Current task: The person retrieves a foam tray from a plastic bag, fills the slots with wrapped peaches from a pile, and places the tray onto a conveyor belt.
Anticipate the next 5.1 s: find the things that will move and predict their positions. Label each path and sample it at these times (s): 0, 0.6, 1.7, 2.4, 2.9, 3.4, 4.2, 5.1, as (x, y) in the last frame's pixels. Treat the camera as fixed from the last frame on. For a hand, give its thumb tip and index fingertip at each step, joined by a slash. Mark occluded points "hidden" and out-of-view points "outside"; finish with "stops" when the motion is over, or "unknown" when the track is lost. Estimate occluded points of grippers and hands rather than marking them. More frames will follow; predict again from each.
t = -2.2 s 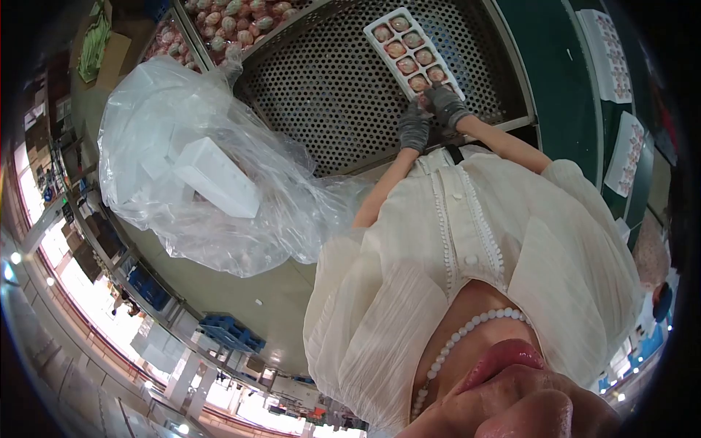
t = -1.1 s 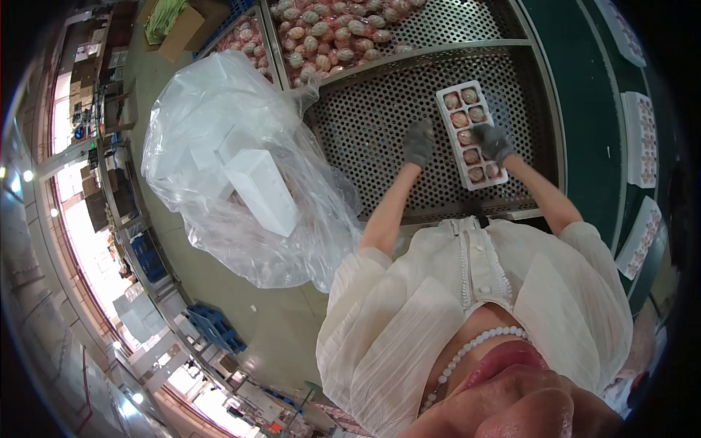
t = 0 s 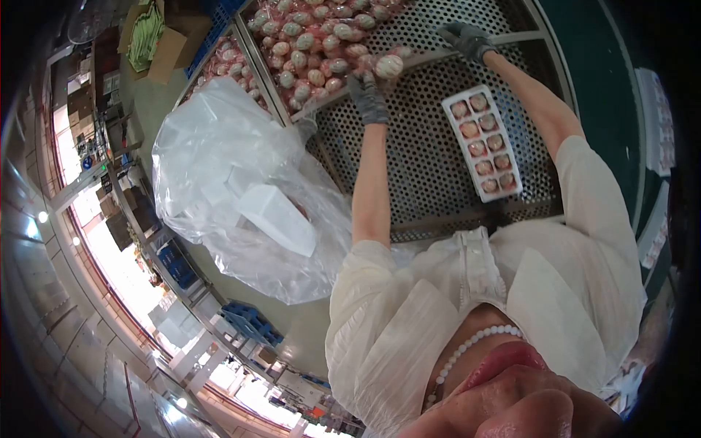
white foam tray: (482, 143) (482, 143) (487, 154) (627, 128) (616, 59) (614, 73) hidden hidden
white foam tray: (277, 218) (277, 218) (277, 218) (277, 218) (277, 218) (278, 219) (277, 206) (261, 207)
wrapped peach: (490, 186) (490, 186) (480, 192) (594, 127) hidden hidden hidden hidden
wrapped peach: (388, 67) (497, 211) (411, 189) stops
left hand: (368, 74)/(363, 69) (485, 209)/(484, 205) (469, 169)/(470, 166) (592, 135)/(588, 125) (436, 181)/(440, 182) (291, 234)/(257, 254) (267, 233)/(253, 230) (284, 237)/(251, 246)
right hand: (442, 36)/(448, 29) (495, 215)/(495, 203) (500, 171)/(497, 170) (619, 134)/(609, 121) (610, 53)/(597, 47) (488, 163)/(487, 165) (291, 225)/(291, 204) (279, 226)/(283, 209)

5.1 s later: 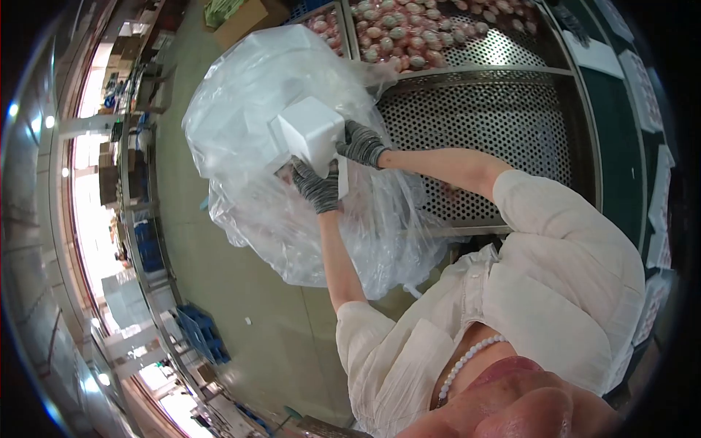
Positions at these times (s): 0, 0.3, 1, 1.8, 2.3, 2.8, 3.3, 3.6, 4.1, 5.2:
white foam tray: (313, 137) (391, 110) (514, 131) (531, 161) (513, 159) (515, 155) (520, 152) (517, 152) (523, 156) (523, 156)
white foam tray: hidden hidden (534, 167) (559, 153) (488, 130) (488, 130) hidden hidden hidden hidden
wrapped peach: (450, 187) (450, 187) (450, 187) (450, 187) (450, 187) (450, 187) (466, 202) (484, 183) (520, 139) (516, 116)
left hand: (336, 164)/(295, 158) (414, 150)/(373, 132) (508, 142)/(486, 126) (515, 174)/(506, 156) (511, 180)/(499, 179) (493, 174)/(472, 164) (466, 193)/(457, 188) (477, 205)/(468, 198) (517, 138)/(512, 118) (510, 119)/(510, 116)
right hand: (340, 144)/(348, 132) (435, 138)/(437, 122) (554, 158)/(558, 161) (552, 160)/(551, 163) (530, 147)/(528, 143) (537, 144)/(538, 140) (532, 161)/(530, 153) (522, 163)/(520, 158) (522, 135)/(515, 127) (516, 112)/(517, 109)

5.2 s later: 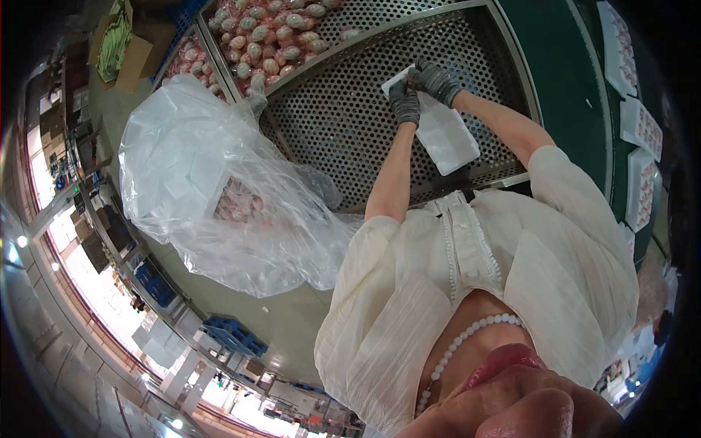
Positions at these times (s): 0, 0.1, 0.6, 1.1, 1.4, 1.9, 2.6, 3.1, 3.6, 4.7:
wrapped peach: (350, 35) (350, 35) (350, 35) (350, 35) (350, 35) (350, 35) (351, 31) (416, 118) (407, 93) (401, 100)
left hand: (408, 87)/(408, 81) (409, 89)/(409, 81) (411, 94)/(410, 84) (415, 95)/(415, 91) (420, 94)/(417, 91) (337, 31)/(329, 17) (343, 23)/(341, 25) (399, 108)/(401, 109) (398, 102)/(394, 96) (401, 106)/(400, 99)
right hand: (410, 82)/(412, 76) (408, 84)/(408, 78) (418, 87)/(420, 83) (422, 89)/(422, 84) (423, 89)/(422, 84) (394, 5)/(404, 7) (396, 3)/outside (418, 119)/(416, 111) (403, 96)/(410, 82) (410, 99)/(410, 96)

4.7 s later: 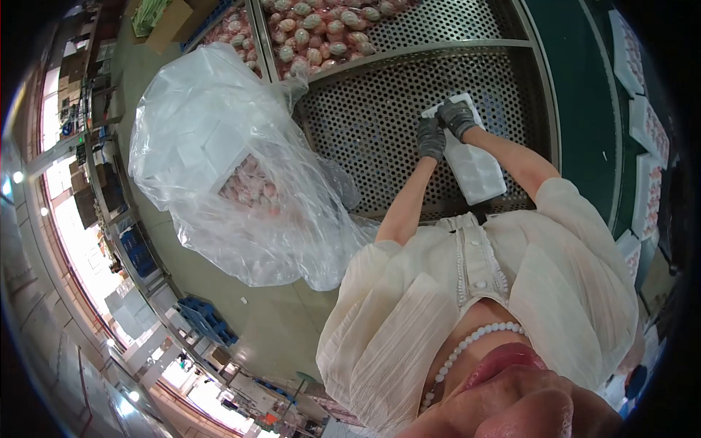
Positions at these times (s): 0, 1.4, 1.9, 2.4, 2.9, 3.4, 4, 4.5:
wrapped peach: hidden hidden hidden hidden (330, 63) (332, 49) (450, 126) (454, 141)
left hand: (437, 124)/(436, 117) (459, 126)/(460, 126) (466, 138)/(463, 132) (464, 141)/(462, 132) (369, 58)/(356, 50) (347, 46)/(334, 44) (437, 126)/(434, 123) (445, 143)/(442, 140)
right hand: (446, 119)/(445, 116) (468, 131)/(471, 116) (471, 134)/(475, 128) (465, 129)/(469, 124) (453, 49)/(454, 43) (437, 29)/(446, 29) (445, 137)/(452, 127) (462, 157)/(462, 137)

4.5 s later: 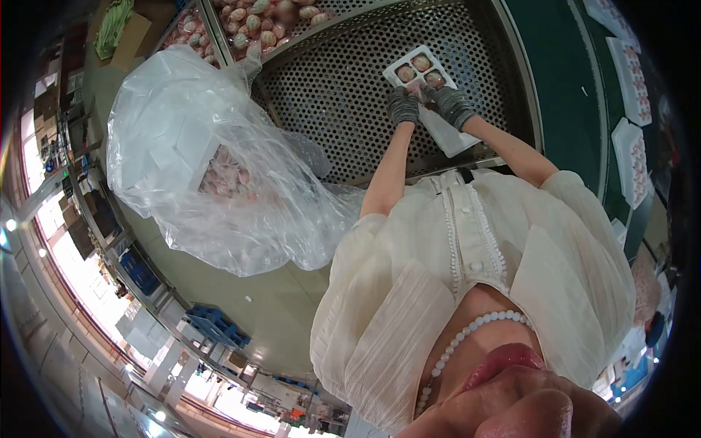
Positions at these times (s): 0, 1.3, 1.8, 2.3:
wrapped peach: (320, 20) (320, 20) (320, 6) outside
left hand: (410, 96)/(406, 94) (398, 84)/(397, 81) (330, 12)/outside (316, 12)/(314, 12)
right hand: (428, 105)/(424, 85) (419, 88)/(422, 85) outside outside

